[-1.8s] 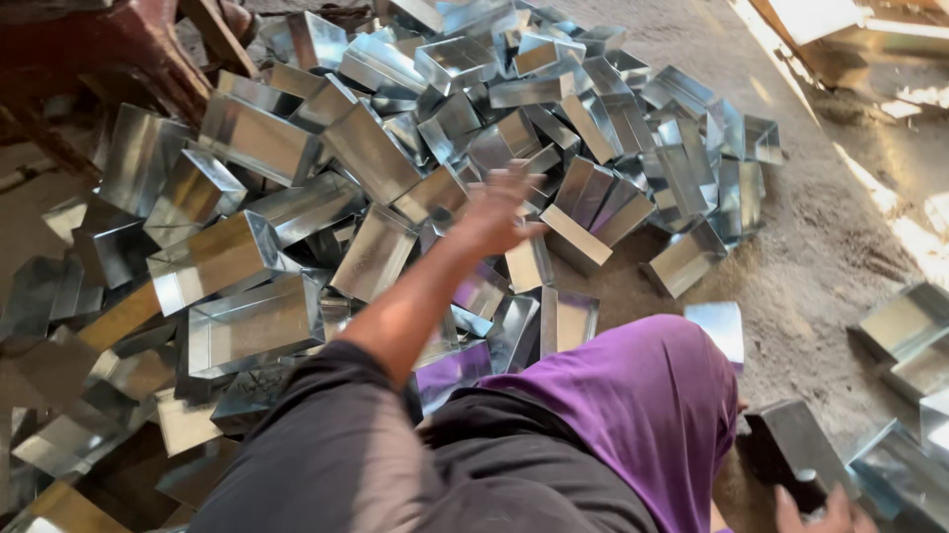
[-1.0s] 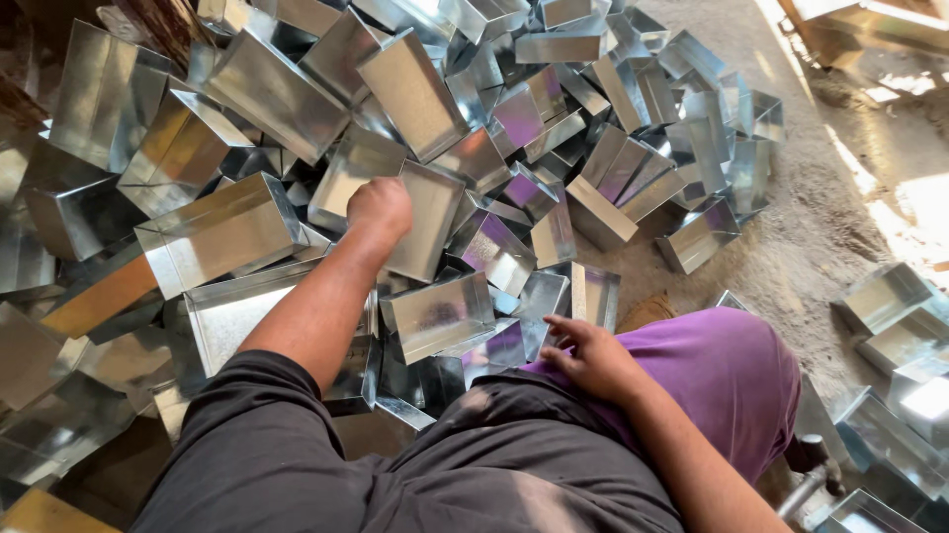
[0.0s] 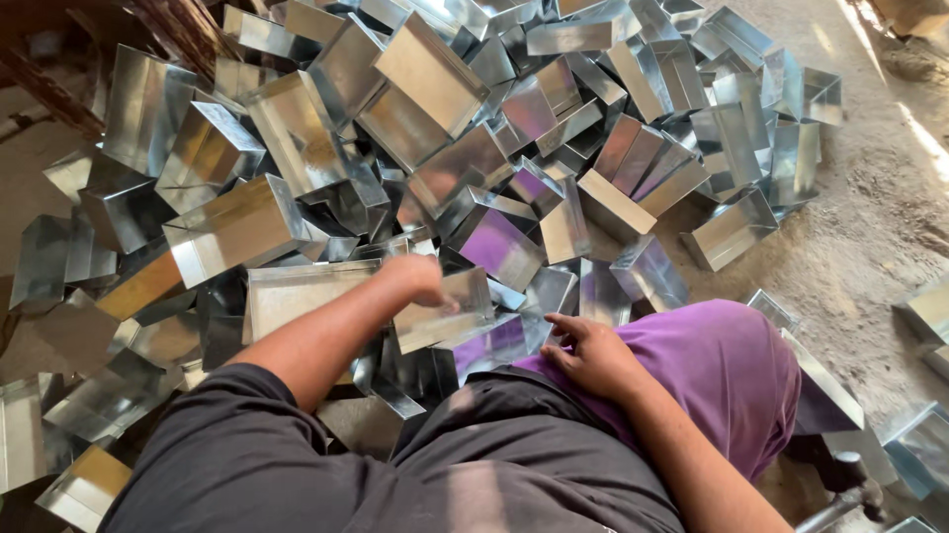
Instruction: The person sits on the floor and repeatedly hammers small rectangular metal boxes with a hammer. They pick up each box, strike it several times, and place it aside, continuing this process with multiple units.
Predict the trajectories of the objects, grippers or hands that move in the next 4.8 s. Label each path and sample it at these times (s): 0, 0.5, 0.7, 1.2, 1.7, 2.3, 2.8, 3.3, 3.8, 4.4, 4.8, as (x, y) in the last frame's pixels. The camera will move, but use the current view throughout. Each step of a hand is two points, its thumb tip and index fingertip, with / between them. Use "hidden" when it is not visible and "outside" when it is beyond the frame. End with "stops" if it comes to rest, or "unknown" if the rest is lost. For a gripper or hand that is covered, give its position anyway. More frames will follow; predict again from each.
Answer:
small sheet-metal box: (702, 232) (760, 270) stops
small sheet-metal box: (445, 311) (457, 302) (581, 231) (656, 263) (656, 263) hidden hidden hidden hidden hidden hidden
small sheet-metal box: hidden hidden hidden hidden (492, 312) (640, 165) (597, 200) stops
small sheet-metal box: hidden hidden hidden hidden hidden hidden (466, 350) (455, 356) (470, 318) (741, 222) (741, 222)
left hand: (453, 311)/(427, 280) (455, 277)/(439, 276) (549, 224)/(544, 227) (500, 319)/(499, 269) (472, 279)/(470, 278) (607, 215)/(606, 205) (535, 286)/(519, 264) (422, 339)/(415, 338) (438, 300)/(422, 293) (520, 273)/(494, 258) (408, 359)/(393, 368)
right hand: (545, 351)/(545, 317) (544, 343)/(541, 312) (549, 340)/(548, 310) (559, 340)/(556, 313) (562, 340)/(558, 312) (577, 340)/(575, 316) (583, 341)/(577, 313) (580, 342)/(575, 313) (585, 344)/(580, 314) stops

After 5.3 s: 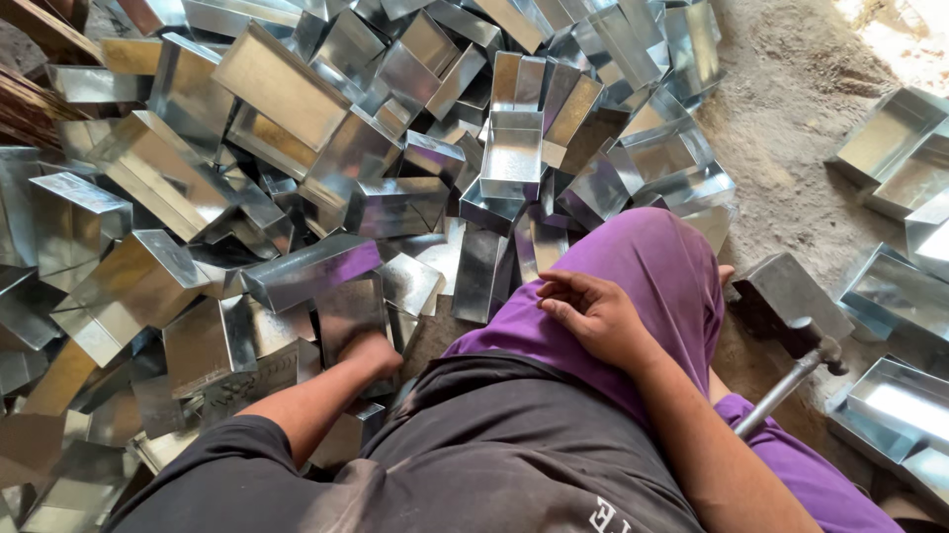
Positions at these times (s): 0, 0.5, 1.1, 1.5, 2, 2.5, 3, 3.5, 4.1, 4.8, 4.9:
small sheet-metal box: (353, 314) (353, 303) (619, 159) (619, 159) (619, 159) (619, 159) (619, 159) (619, 159) hidden hidden hidden
small sheet-metal box: hidden hidden hidden (354, 452) (349, 465) (367, 433) (382, 359) (581, 85) (584, 165) stops
left hand: (390, 364)/(382, 365) (409, 342)/(401, 343) (533, 242)/(526, 226) (347, 464)/(377, 412) (346, 477)/(372, 430) (316, 483)/(325, 445) (356, 391)/(365, 333) (572, 149)/(549, 126) (445, 308)/(446, 274) (334, 381)/(300, 382) (338, 380)/(299, 379)
right hand: (549, 307)/(540, 280) (551, 304)/(542, 278) (557, 309)/(547, 284) (524, 279)/(511, 253) (536, 267)/(534, 243) (522, 268)/(520, 244) (523, 266)/(521, 242) (547, 261)/(546, 242) (546, 259)/(544, 241) (537, 265)/(536, 245) (538, 264)/(537, 245)

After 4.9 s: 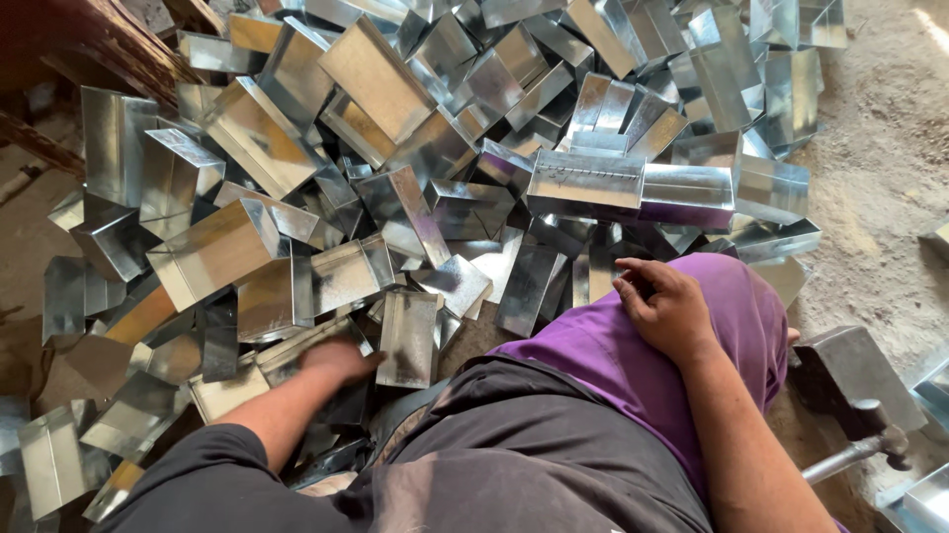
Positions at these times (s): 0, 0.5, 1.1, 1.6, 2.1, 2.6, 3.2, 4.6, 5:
small sheet-metal box: (344, 275) (344, 275) (344, 275) (344, 275) (344, 275) (376, 260) (528, 190) (615, 121) (632, 132)
small sheet-metal box: hidden (323, 349) (599, 157) (648, 152) stops
left hand: (386, 358)/(349, 350) (387, 350)/(377, 341) (566, 193)/(562, 188) (579, 214)/(568, 191) (363, 400)/(358, 387) (378, 297)/(379, 295) (534, 228)/(524, 209) (594, 149)/(587, 147) (640, 176)/(639, 133)
right hand: (617, 282)/(620, 263) (613, 281)/(615, 260) (627, 289)/(629, 270) (631, 292)/(632, 271) (618, 295)/(620, 273) (633, 291)/(633, 273) (698, 330)/(699, 307) (883, 417)/(887, 404) outside

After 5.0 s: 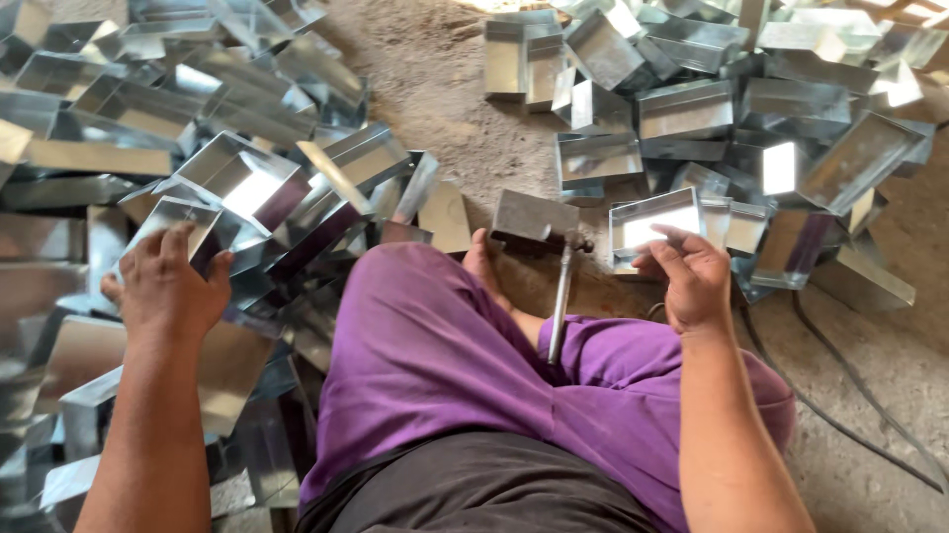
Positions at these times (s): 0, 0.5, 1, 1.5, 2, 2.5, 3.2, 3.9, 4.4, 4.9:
ball-peen hammer: (564, 281) (564, 281) (549, 278) (613, 244) (649, 174) (608, 198) (767, 154) (774, 125) (634, 169) (677, 163)
small sheet-metal box: (171, 240) (259, 188) (413, 168) (512, 200) (518, 189) (521, 193) (494, 220) (539, 180) (547, 175) (528, 192)
left hand: (230, 257)/(191, 226) (290, 212)/(284, 188) (406, 210)/(395, 196) (498, 209)/(493, 171) (502, 236)/(525, 166) (501, 238)/(524, 170) (507, 210)/(477, 193) (537, 229)/(512, 156) (540, 228)/(513, 154) (522, 210)/(516, 159)
right hand: (656, 243)/(652, 228) (575, 290)/(574, 276) (532, 289)/(545, 280) (593, 268)/(593, 259) (629, 250)/(659, 215) (596, 257)/(610, 225) (694, 232)/(724, 215) (714, 229)/(753, 201) (622, 239)/(636, 208) (656, 234)/(675, 210)

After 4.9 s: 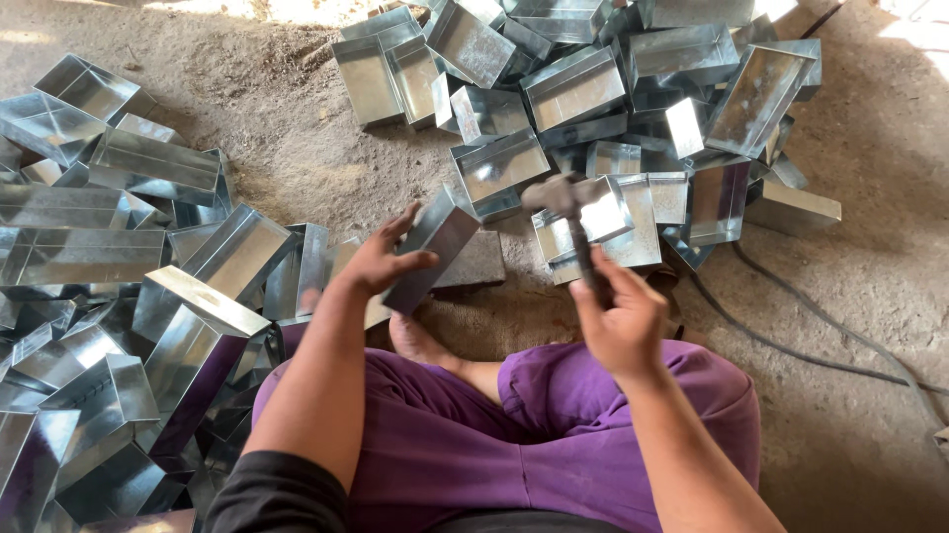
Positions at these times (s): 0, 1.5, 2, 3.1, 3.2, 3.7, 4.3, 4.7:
ball-peen hammer: (575, 225) (572, 208) (531, 162) (521, 243) (485, 256) (470, 272) (508, 269) (508, 272)
small sheet-metal box: (430, 252) (461, 247) (481, 243) (435, 220) (435, 221) (429, 223) (427, 234) (430, 242)
left hand: (431, 268)/(412, 204) (443, 241)/(441, 220) (446, 250)/(440, 227) (399, 238)/(401, 222) (399, 236)/(400, 222) (397, 243)/(395, 223) (401, 239)/(391, 239) (422, 232)/(395, 234)
right hand: (576, 280)/(589, 249) (576, 277)/(593, 235) (525, 241)/(520, 236) (530, 300)/(540, 271) (505, 302)/(509, 274) (495, 311)/(497, 282) (525, 310)/(530, 287) (527, 316)/(533, 293)

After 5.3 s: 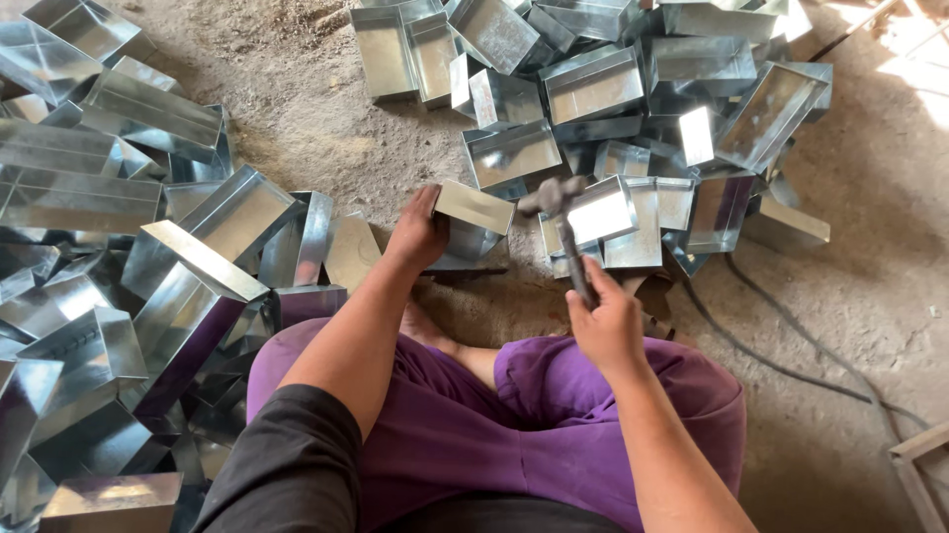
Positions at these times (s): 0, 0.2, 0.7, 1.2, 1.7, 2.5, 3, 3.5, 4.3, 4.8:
ball-peen hammer: (564, 230) (627, 207) (509, 246) (556, 219) (525, 254) (532, 228) (549, 223) (515, 249) (526, 263) (521, 252)
small sheet-metal box: (470, 225) (453, 230) (420, 235) (434, 242) (439, 236) (405, 263) (428, 236) (433, 235) (434, 237) (441, 227)
left hand: (442, 210)/(442, 184) (447, 222)/(455, 206) (438, 231)/(449, 223) (456, 265)/(437, 199) (437, 281)/(438, 199) (417, 256)/(385, 234) (428, 284)/(419, 203) (426, 277)/(427, 199) (420, 263)/(431, 204) (412, 225)/(409, 220)
right hand: (572, 293)/(585, 257) (614, 285)/(650, 246) (537, 295)/(546, 258) (564, 288)/(584, 249) (553, 302)/(556, 266) (546, 293)/(555, 261) (565, 286)/(581, 256) (542, 298)/(545, 268) (537, 309)/(543, 286) (547, 309)/(556, 283)

